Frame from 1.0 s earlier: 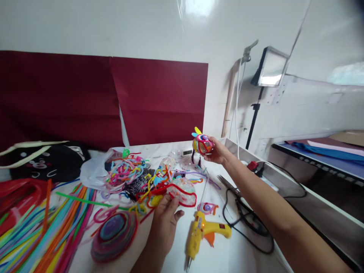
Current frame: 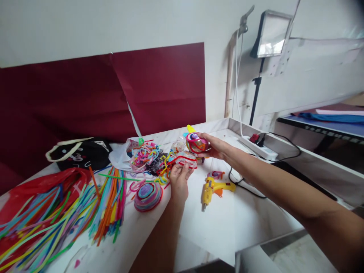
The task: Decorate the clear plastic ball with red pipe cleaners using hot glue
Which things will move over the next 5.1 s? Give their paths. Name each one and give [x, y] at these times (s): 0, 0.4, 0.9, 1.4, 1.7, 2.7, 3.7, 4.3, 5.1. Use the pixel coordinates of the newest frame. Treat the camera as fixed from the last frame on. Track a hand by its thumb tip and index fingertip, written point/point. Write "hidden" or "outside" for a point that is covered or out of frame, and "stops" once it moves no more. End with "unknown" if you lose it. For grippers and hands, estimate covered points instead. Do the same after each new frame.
multicolored pipe cleaner ball figure with yellow fins: [196, 143] [192, 147] [193, 150] [192, 149] [192, 148] [189, 150] [191, 149] stops
right hand: [197, 135]/[195, 137] [190, 138]/[191, 143] [189, 140]/[191, 152] [194, 160]/[193, 150] [194, 157]/[192, 149] [191, 159]/[187, 141] [194, 158]/[190, 140] [197, 147]/[191, 142] [195, 157]/[191, 142]

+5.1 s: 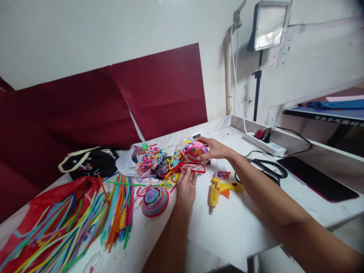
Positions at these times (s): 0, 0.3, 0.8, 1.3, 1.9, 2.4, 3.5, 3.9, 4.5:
multicolored pipe cleaner ball figure with yellow fins: [196, 150] [199, 143] [209, 134] [219, 138] [226, 141] [223, 143] stops
left hand: [190, 169]/[187, 169] [190, 169]/[187, 170] [189, 169]/[187, 169] [191, 168]/[187, 169] [196, 168]/[191, 170] [201, 169]/[195, 172] [198, 168]/[192, 173] [198, 168]/[192, 173] [194, 168]/[194, 169]
right hand: [198, 159]/[193, 144] [200, 152]/[198, 136] [211, 141]/[209, 129] [220, 143]/[221, 132] [211, 146]/[208, 141] [195, 160]/[192, 162] [195, 159]/[196, 161] [196, 159]/[197, 161] [195, 165]/[195, 167]

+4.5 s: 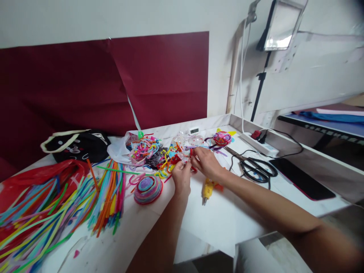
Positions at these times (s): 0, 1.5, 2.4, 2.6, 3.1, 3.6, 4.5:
right hand: [193, 157]/[193, 159] [195, 159]/[194, 162] [199, 163]/[195, 165] [199, 163]/[194, 165] [197, 165]/[194, 167] [196, 162]/[190, 161] [196, 159]/[192, 158]

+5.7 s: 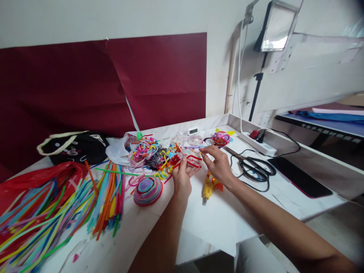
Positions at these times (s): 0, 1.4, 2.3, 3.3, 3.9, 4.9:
clear plastic ball with red pipe cleaner trim: [192, 161] [194, 155] [198, 156] [203, 155] [203, 156] [200, 159]
left hand: [187, 157]/[187, 156] [180, 160]/[184, 154] [184, 165]/[184, 156] [189, 162]/[194, 156] [191, 161]/[195, 157] [187, 162]/[191, 159]
right hand: [203, 154]/[198, 152] [207, 158]/[208, 154] [215, 153]/[213, 153] [217, 156]/[216, 150] [217, 159]/[215, 153] [217, 156]/[214, 153]

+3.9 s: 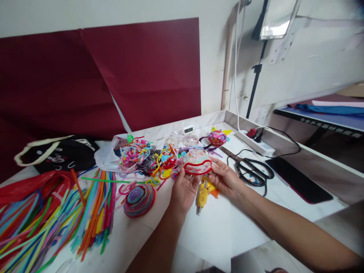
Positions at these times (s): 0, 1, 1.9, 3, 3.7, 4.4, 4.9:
clear plastic ball with red pipe cleaner trim: [197, 162] [194, 165] [195, 163] [191, 165] [187, 164] stops
large black-handled scissors: [242, 163] [242, 163] [242, 163] [239, 162] [233, 184] [224, 190] [221, 191]
left hand: [184, 168]/[188, 164] [179, 169]/[184, 166] [183, 166]/[183, 168] [189, 167]/[193, 170] [187, 167]/[190, 172] [181, 166]/[186, 167] [183, 166]/[188, 167]
right hand: [211, 166]/[209, 158] [211, 163]/[208, 159] [207, 166]/[209, 163] [248, 171]/[246, 162] [240, 197]/[224, 179] [231, 194]/[223, 198] [229, 193]/[219, 197]

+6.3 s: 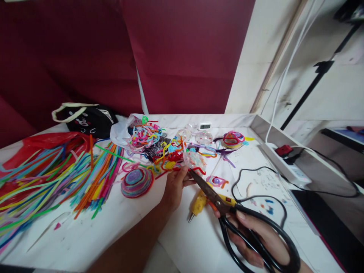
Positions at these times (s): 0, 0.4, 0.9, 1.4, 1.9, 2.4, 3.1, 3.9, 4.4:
right hand: [233, 210]/[215, 216] [235, 212]/[216, 218] [230, 216]/[217, 220] [230, 216]/[218, 221] [230, 211]/[215, 221] [217, 216]/[214, 225] [233, 205]/[215, 217] [229, 200]/[213, 222] [228, 202]/[218, 224]

